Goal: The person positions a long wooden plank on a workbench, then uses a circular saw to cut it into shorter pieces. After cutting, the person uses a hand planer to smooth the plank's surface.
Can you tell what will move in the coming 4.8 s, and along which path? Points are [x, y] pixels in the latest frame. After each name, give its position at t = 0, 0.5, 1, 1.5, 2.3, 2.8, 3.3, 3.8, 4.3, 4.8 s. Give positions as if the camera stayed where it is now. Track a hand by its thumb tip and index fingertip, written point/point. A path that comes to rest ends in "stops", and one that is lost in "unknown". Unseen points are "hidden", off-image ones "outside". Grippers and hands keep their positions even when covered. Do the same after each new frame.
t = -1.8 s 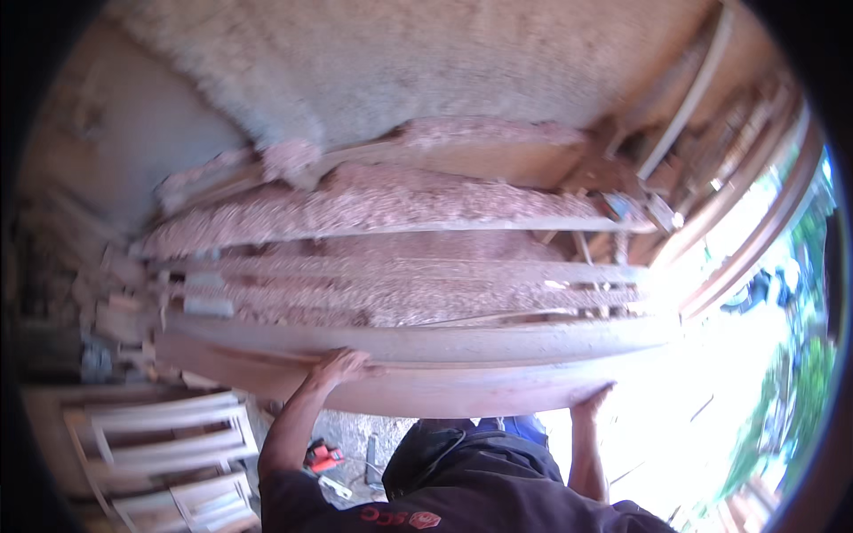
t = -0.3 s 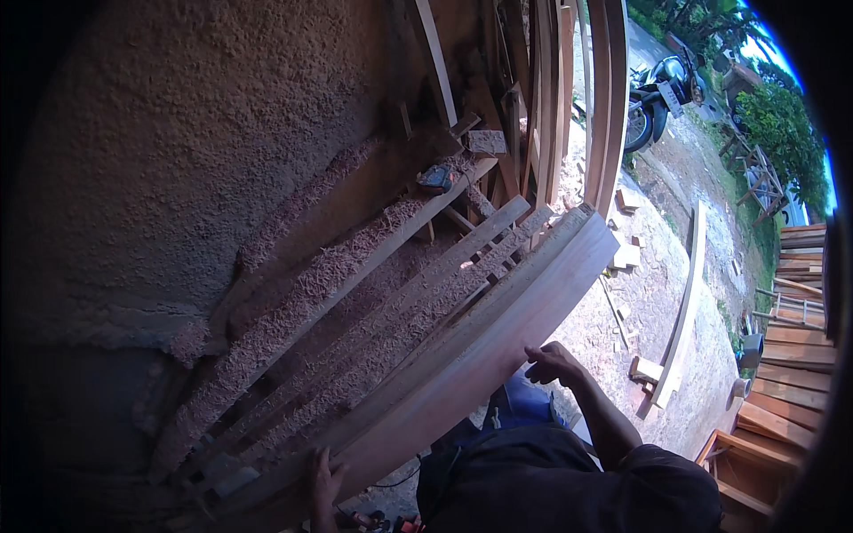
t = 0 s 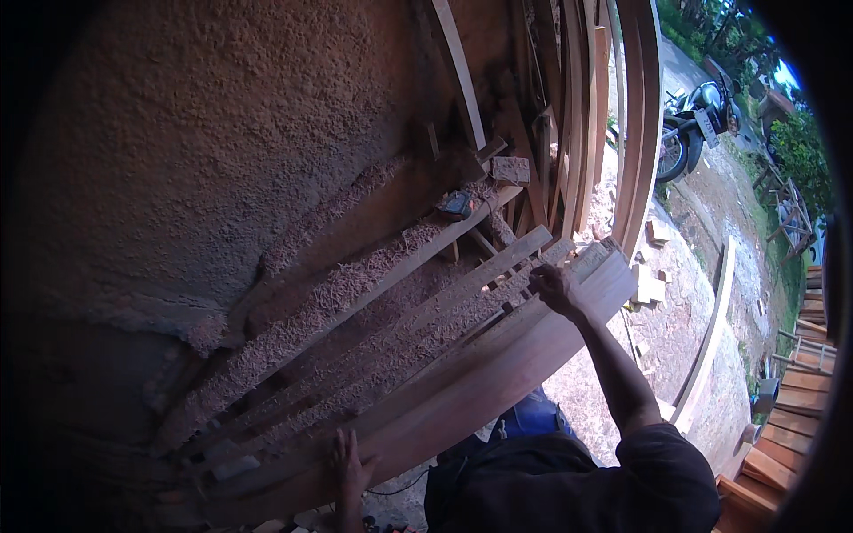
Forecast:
long wooden plank: [460, 389] [488, 378] [509, 364] [556, 339] [542, 350] [474, 401] [437, 409] [417, 415] [335, 451] [328, 431]
small wooden block: [510, 169] [520, 155] [626, 226] [629, 249] [619, 245] hidden hidden hidden hidden hidden
left hand: [381, 459]/[350, 433] [536, 391]/[504, 346] [597, 327]/[585, 274] [604, 320]/[604, 266] [604, 321]/[600, 269] [553, 330]/[520, 357] [485, 372]/[477, 413] [491, 370]/[467, 397] [432, 483]/[433, 473] [347, 524]/[354, 515]
right hand: [532, 274]/[536, 277] [522, 160]/[529, 162] [618, 218]/[617, 212] [613, 245]/[603, 244] [610, 283]/[596, 282] [600, 244]/[587, 260] [593, 252]/[577, 251] [583, 263]/[571, 238] [460, 365]/[440, 345] [427, 350]/[423, 334]

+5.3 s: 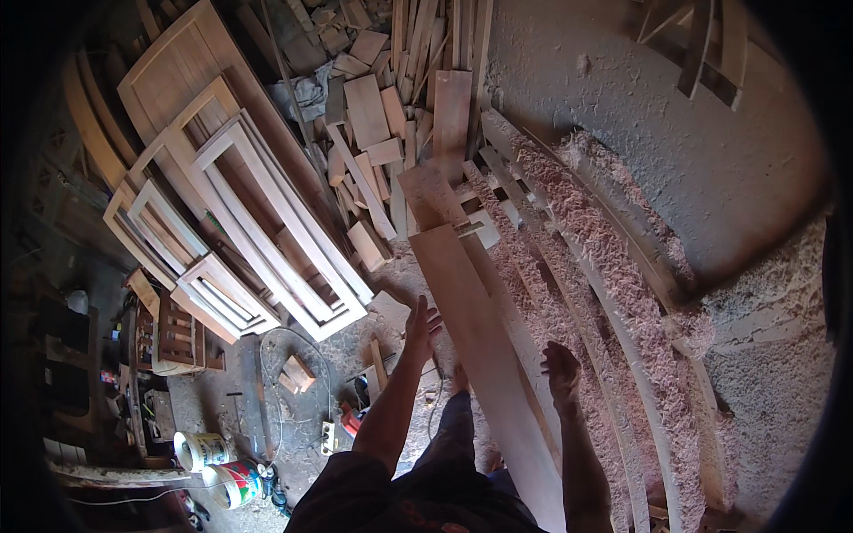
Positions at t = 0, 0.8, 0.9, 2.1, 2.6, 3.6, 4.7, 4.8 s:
long wooden plank: [490, 360] [493, 398] [492, 397] [524, 345] [541, 334] hidden outside outside
circular saw: [369, 386] [369, 386] [369, 386] [369, 386] [369, 386] [375, 389] [346, 523] [351, 531]
left hand: [420, 299]/[434, 304] [426, 264]/[432, 270] [426, 265]/[433, 270] [452, 290]/[437, 290] [442, 486]/[439, 486] [427, 508]/[423, 505] outside/[338, 518] outside/[341, 522]
right hand: [551, 354]/[548, 345] [478, 244]/[478, 244] [475, 244]/[475, 245] [508, 335]/[521, 311] [497, 357]/[505, 334] [414, 416]/[415, 414] [379, 512]/[366, 481] [386, 523]/[375, 491]

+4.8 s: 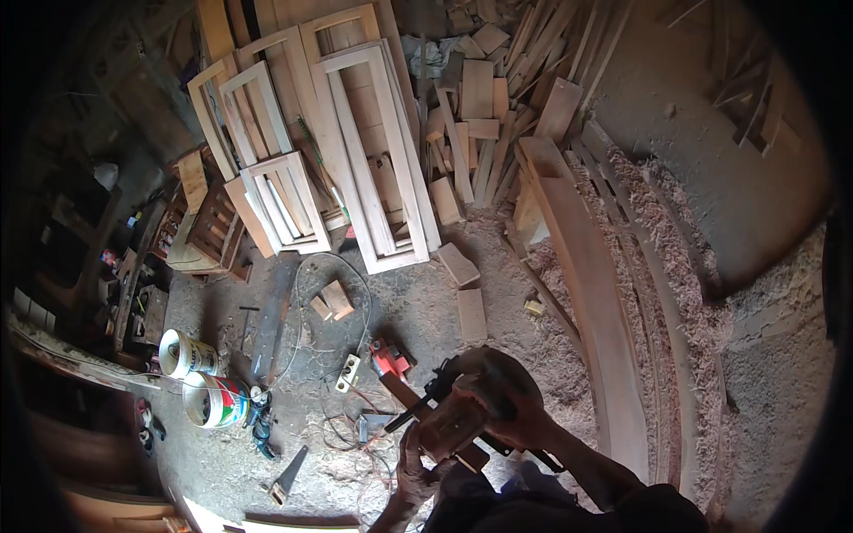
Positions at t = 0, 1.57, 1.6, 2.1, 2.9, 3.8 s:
circular saw: [473, 406] outside outside outside stops
left hand: [457, 459]/[415, 423] [654, 512]/[661, 484] [655, 516]/[665, 487] [663, 511]/[675, 486] stops
right hand: [484, 420]/[483, 376] outside outside outside outside outside

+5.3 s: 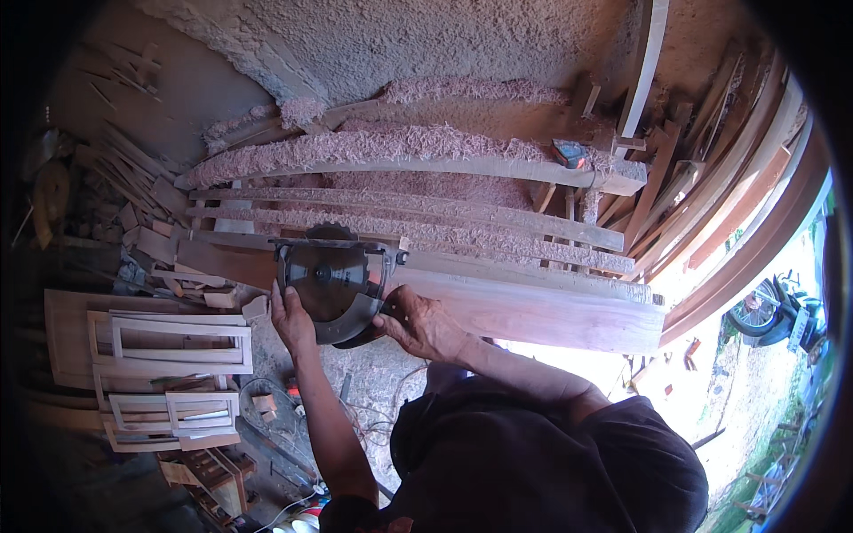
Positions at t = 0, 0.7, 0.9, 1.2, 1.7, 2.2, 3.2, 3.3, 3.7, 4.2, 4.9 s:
circular saw: [333, 286] [337, 287] [344, 283] [370, 261] [499, 260] [673, 281] [693, 347] [693, 344] stops
left hand: [287, 288]/[278, 278] [293, 288]/[282, 277] [298, 285]/[291, 274] [328, 261]/[320, 246] [324, 234]/[305, 227] [621, 370]/[622, 353] [601, 367]/[594, 324] [598, 364]/[591, 323] [592, 358]/[587, 321] stops
right hand: [380, 311]/[393, 308] [401, 291]/[386, 324] [375, 369]/[365, 339] [377, 320]/[350, 297] [517, 313]/[511, 268] [689, 337]/[683, 300] [714, 368]/[698, 340] [714, 365]/[698, 338] [707, 365]/[702, 343] stops

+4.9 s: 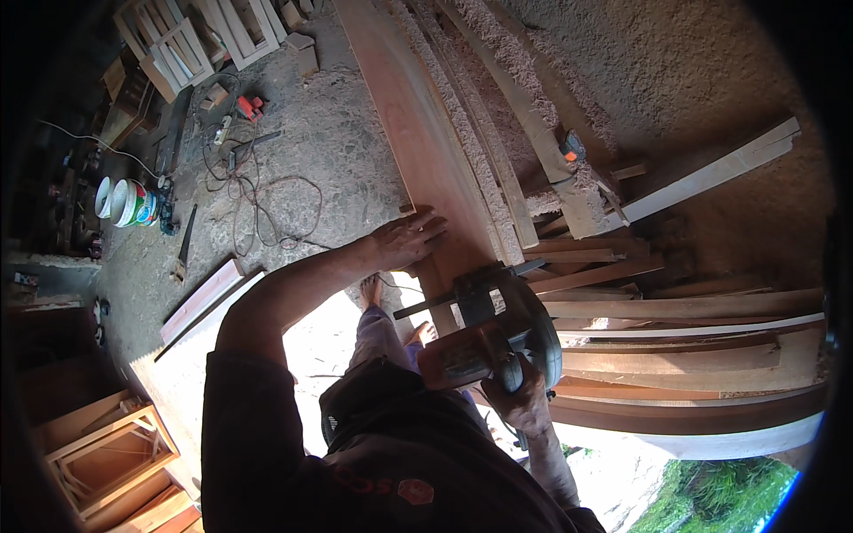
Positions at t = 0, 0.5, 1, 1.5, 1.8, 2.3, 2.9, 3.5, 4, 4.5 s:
circular saw: [496, 336] [487, 315] [480, 292] [472, 262] [467, 244] [458, 223] [445, 200] [436, 170] [423, 145] [414, 123]
left hand: [411, 276]/[443, 233] [407, 245]/[440, 223] [395, 232]/[422, 192] [391, 215]/[422, 190] [370, 210]/[360, 185] [409, 334]/[416, 307] [457, 356]/[477, 337] [410, 319]/[412, 317] [353, 266]/[349, 262] [341, 239]/[323, 233]
right hand: [484, 382]/[496, 362] [479, 360]/[488, 342] [468, 334]/[476, 306] [457, 299]/[465, 273] [449, 282]/[457, 256] [433, 252]/[440, 218] [413, 215]/[426, 177] [403, 184]/[407, 170] [385, 154]/[393, 140] [384, 125]/[389, 124]

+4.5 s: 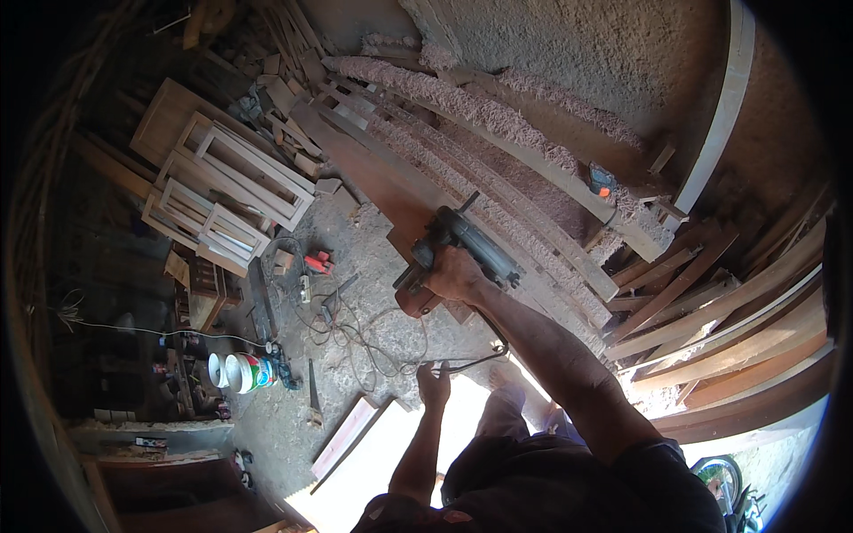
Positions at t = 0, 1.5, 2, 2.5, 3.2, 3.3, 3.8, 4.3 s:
circular saw: [453, 256] [414, 211] [402, 200] [393, 190] [379, 176] [375, 174] [366, 166] [361, 163]
left hand: [447, 363]/[430, 363] [381, 258]/[389, 257] [377, 244]/[382, 242] [366, 230]/[372, 227] [355, 214]/[362, 217] [353, 212]/[360, 214] [342, 205]/[350, 209] [324, 199]/[333, 208]
right hand: [429, 274]/[434, 267] [394, 228]/[397, 215] [388, 214]/[388, 209] [384, 205]/[385, 200] [367, 190]/[370, 185] [363, 186]/[366, 182] [349, 176]/[353, 171] [334, 172]/[334, 161]

